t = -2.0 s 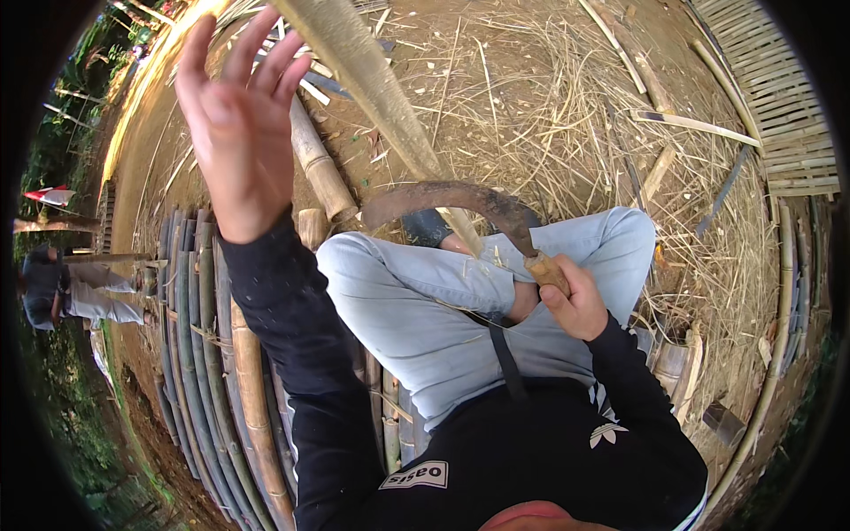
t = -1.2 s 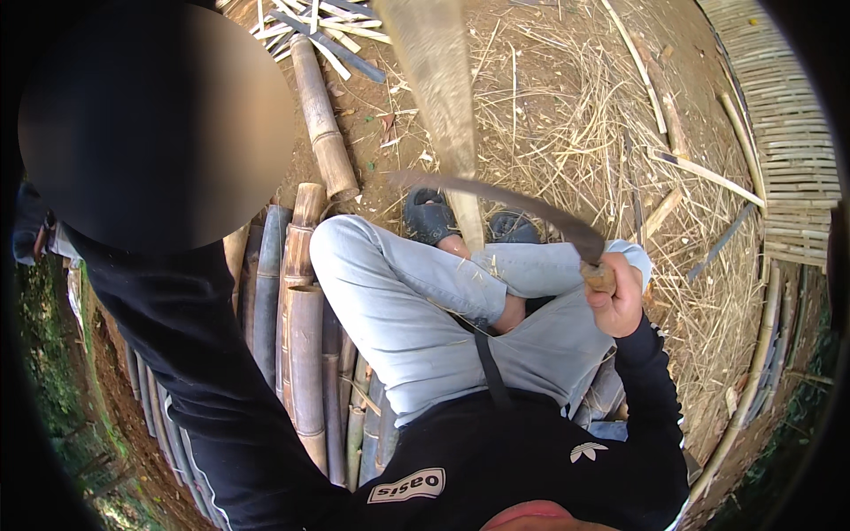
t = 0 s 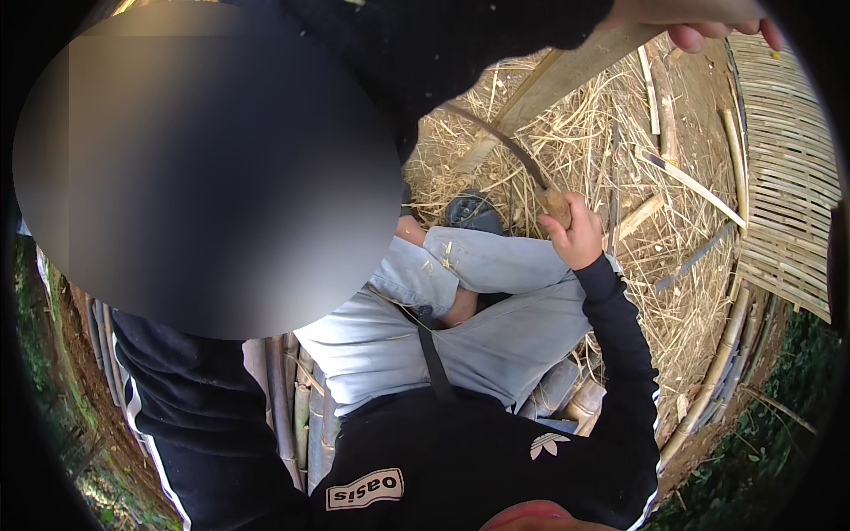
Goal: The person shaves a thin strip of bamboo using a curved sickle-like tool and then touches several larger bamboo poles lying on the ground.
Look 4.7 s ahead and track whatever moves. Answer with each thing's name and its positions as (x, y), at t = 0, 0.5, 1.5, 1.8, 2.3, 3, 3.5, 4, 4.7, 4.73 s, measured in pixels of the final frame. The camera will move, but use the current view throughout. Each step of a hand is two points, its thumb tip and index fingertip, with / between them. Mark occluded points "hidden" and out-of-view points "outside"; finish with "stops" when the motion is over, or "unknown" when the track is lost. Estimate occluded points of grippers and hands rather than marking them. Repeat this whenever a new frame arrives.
curved sickle with wooden handle: (525, 158) (525, 151) (473, 152) (488, 132) (476, 133) (461, 156) (465, 155) (491, 149) (497, 135) (488, 144)
long flat bamboo strip: (604, 46) (591, 50) (496, 30) (449, 38) (389, 43) (380, 64) (359, 69) (441, 53) (473, 66) (469, 67)
right hand: (541, 218)/(562, 197) (536, 199)/(552, 181) (511, 191)/(535, 171) (505, 194)/(523, 175) (506, 185)/(523, 170) (499, 192)/(522, 172) (480, 187)/(500, 172) (500, 183)/(516, 184) (497, 196)/(502, 183) (494, 200)/(500, 188)

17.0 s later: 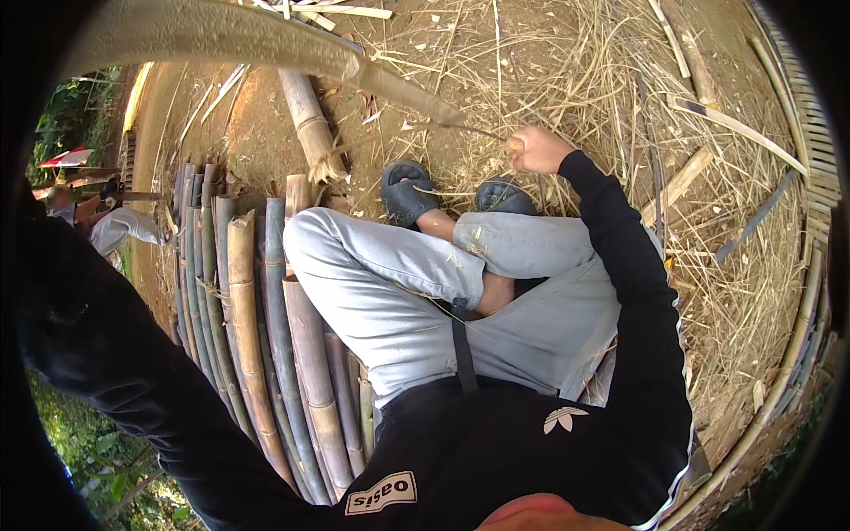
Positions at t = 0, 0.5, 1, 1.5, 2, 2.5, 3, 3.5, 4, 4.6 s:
curved sickle with wooden handle: (485, 133) (507, 99) (533, 79) (452, 170) (457, 162) (449, 194) (437, 203) (447, 161) (443, 164) (438, 188)
long flat bamboo strip: hidden hidden (259, 195) (340, 264) (361, 264) (363, 259) (347, 254) (336, 252) (325, 252) (358, 266)
right hand: (512, 161)/(521, 154) (523, 131)/(535, 124) (536, 111)/(553, 109) (475, 192)/(482, 184) (482, 179)/(488, 174) (479, 190)/(483, 183) (474, 187)/(481, 182) (472, 178)/(479, 170) (462, 181)/(471, 174) (467, 199)/(475, 192)

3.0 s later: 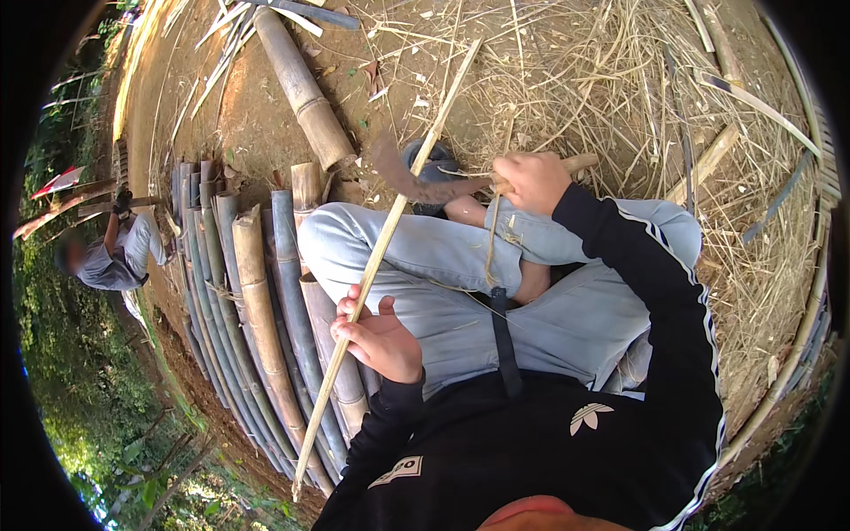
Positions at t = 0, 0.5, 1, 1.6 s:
curved sickle with wooden handle: (465, 187) (474, 141) (470, 145) (468, 172)
long flat bamboo strip: (376, 258) (367, 263) (356, 268) (398, 282)
left hand: (342, 327)/(348, 315) (319, 373)/(325, 349) (305, 382)/(311, 353) (365, 409)/(346, 373)

